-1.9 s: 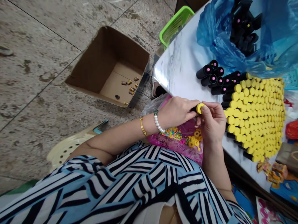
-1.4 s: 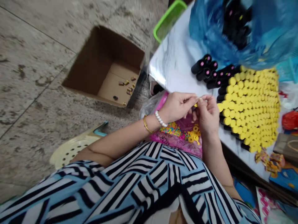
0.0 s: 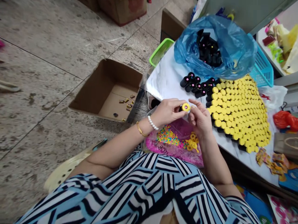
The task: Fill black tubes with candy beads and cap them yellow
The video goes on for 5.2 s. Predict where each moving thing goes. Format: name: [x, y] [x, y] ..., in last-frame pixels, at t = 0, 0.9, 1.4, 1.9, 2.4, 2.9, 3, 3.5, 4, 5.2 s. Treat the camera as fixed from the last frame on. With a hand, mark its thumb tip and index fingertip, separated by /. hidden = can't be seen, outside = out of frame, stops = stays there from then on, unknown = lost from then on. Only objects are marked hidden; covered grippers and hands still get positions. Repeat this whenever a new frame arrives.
black tube: [181, 108] [182, 112] [181, 112] [184, 107] [203, 102] stops
yellow cap: [186, 108] [187, 110] [185, 109] [190, 106] [209, 100] stops
black tube: [184, 82] [184, 82] [184, 82] [184, 82] [184, 82] [183, 80] [182, 82] [191, 109] [182, 106] [181, 108]
yellow cap: hidden hidden hidden hidden hidden [184, 139] [186, 139] [202, 131] [188, 106] [187, 105]
left hand: [190, 112]/[191, 111] [188, 111]/[190, 107] [187, 113]/[190, 108] [193, 112]/[193, 110] [205, 108]/[208, 106] [187, 88]/[188, 80] [185, 89]/[186, 83] [194, 113]/[196, 109] [188, 109]/[191, 104] [191, 109]/[193, 103]
right hand: [195, 108]/[194, 103] [198, 105]/[193, 102] [188, 105]/[188, 103] [197, 139]/[195, 136] [199, 146]/[198, 142] [190, 143]/[191, 142] [190, 143]/[191, 142] [205, 134]/[209, 134] [196, 106]/[196, 105] [194, 104]/[197, 105]

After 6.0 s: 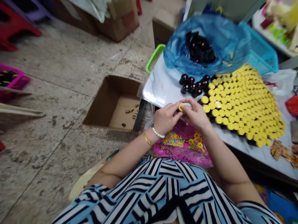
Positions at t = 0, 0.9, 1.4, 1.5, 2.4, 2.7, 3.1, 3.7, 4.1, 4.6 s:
black tube: [178, 110] [196, 103] stops
yellow cap: [182, 107] [200, 100] stops
black tube: [185, 89] [185, 89] [187, 101] [185, 103] [184, 110] [185, 110] [182, 112] [183, 111] [185, 114] [182, 112]
yellow cap: hidden hidden hidden hidden [191, 120] [196, 118] [187, 111] stops
left hand: [187, 112]/[187, 104] [191, 93]/[188, 85] [190, 109]/[189, 103] [190, 109]/[189, 103] [188, 113]/[190, 108] [188, 113]/[190, 108] [188, 113]/[189, 109] [188, 114]/[189, 111] [191, 109]/[191, 112] [192, 115]/[195, 111]
right hand: [185, 105]/[186, 104] [204, 138]/[202, 136] [197, 140]/[196, 139] [194, 141]/[194, 140] [195, 126]/[194, 113] [200, 119]/[199, 110] [192, 108]/[191, 106] [192, 106]/[191, 109] [192, 106]/[194, 110] [199, 113]/[196, 111]

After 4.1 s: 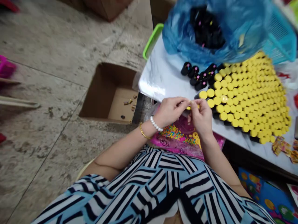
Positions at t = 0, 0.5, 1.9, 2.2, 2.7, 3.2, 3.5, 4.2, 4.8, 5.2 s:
black tube: [186, 109] [182, 107] [198, 103] stops
yellow cap: [189, 107] [189, 105] [204, 101] stops
black tube: [186, 68] [186, 68] [187, 64] [189, 102] [190, 104] [187, 108] [186, 110] [182, 111] [184, 114] [183, 113]
yellow cap: hidden hidden hidden hidden hidden [194, 134] [195, 119] [187, 110] stops
left hand: [193, 104]/[193, 107] [194, 111]/[197, 105] [189, 76]/[188, 65] [193, 106]/[192, 98] [192, 109]/[193, 102] [187, 112]/[194, 106] [186, 113]/[193, 108] [186, 113]/[189, 111] [193, 106]/[196, 110] [194, 106]/[196, 113]
right hand: [195, 100]/[196, 105] [203, 109]/[199, 106] [199, 130]/[200, 122] [202, 137]/[200, 135] [202, 134]/[200, 129] [198, 135]/[198, 122] [200, 119]/[200, 112] [192, 109]/[195, 110] [193, 110]/[195, 110] [198, 115]/[197, 110]

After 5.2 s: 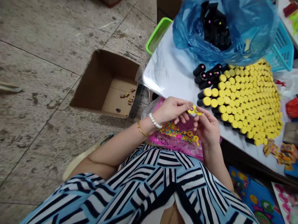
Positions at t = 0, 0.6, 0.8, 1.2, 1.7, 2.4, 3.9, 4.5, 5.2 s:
black tube: [187, 111] [187, 113] [187, 108] [196, 92] stops
yellow cap: [192, 110] [192, 110] [193, 106] [202, 89] stops
black tube: [201, 78] [201, 78] [201, 78] [201, 78] [202, 77] [193, 106] [195, 115] [192, 116] [195, 100]
yellow cap: hidden hidden hidden hidden [190, 133] [195, 134] [200, 112] [198, 115] [201, 98]
left hand: [199, 105]/[200, 112] [194, 117]/[200, 105] [196, 110]/[199, 102] [199, 93]/[202, 86] [198, 82]/[206, 79] [196, 111]/[205, 103] [205, 115]/[206, 114] [202, 120]/[204, 117] [194, 103]/[199, 93]
right hand: [203, 114]/[201, 109] [198, 107]/[201, 110] [202, 115]/[202, 116] [212, 132]/[211, 131] [195, 137]/[195, 133] [197, 137]/[198, 130] [206, 112]/[208, 114] [206, 113]/[207, 115] [198, 133]/[196, 134]

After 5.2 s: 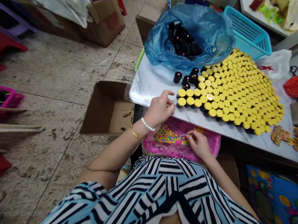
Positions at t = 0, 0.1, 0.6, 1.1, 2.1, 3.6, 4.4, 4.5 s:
black tube: [177, 77] [177, 77] [176, 78] [167, 98] [178, 119] [183, 117] stops
yellow cap: hidden hidden hidden [187, 131] [189, 133] [188, 114] [189, 115] [189, 116]
left hand: [178, 107]/[180, 97] [174, 98]/[177, 88] [178, 87]/[177, 81] [171, 104]/[169, 99] [182, 121]/[184, 114] [193, 122]/[194, 109] stops
right hand: [192, 134]/[192, 136] [191, 135]/[190, 136] [188, 140]/[187, 138] [193, 136]/[195, 127] [193, 134]/[195, 130] [197, 112]/[196, 111] [197, 116]/[194, 113] [197, 115]/[195, 113]

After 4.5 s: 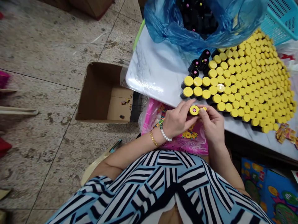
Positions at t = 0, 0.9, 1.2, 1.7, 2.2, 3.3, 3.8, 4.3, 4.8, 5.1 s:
black tube: [189, 113] [188, 115] [190, 114] [187, 113] [179, 113] hidden hidden hidden hidden hidden
yellow cap: [194, 110] [193, 112] [194, 111] [192, 111] [184, 110] hidden hidden hidden hidden hidden
black tube: [194, 65] [194, 65] [194, 65] [194, 65] [194, 65] [194, 65] [195, 64] [195, 65] [194, 65] [197, 55]
left hand: [200, 117]/[198, 103] [194, 116]/[198, 105] [195, 115]/[198, 104] [194, 116]/[198, 104] [187, 120]/[188, 112] [198, 64]/[206, 57] [199, 67]/[198, 64] [195, 68]/[197, 65] [194, 71]/[198, 71] [195, 58]/[199, 59]
right hand: [204, 110]/[201, 107] [201, 107]/[200, 108] [201, 109]/[198, 107] [195, 108]/[200, 108] [202, 113]/[199, 110] [196, 127]/[193, 128] [198, 124]/[194, 125] [197, 124]/[193, 124] stops

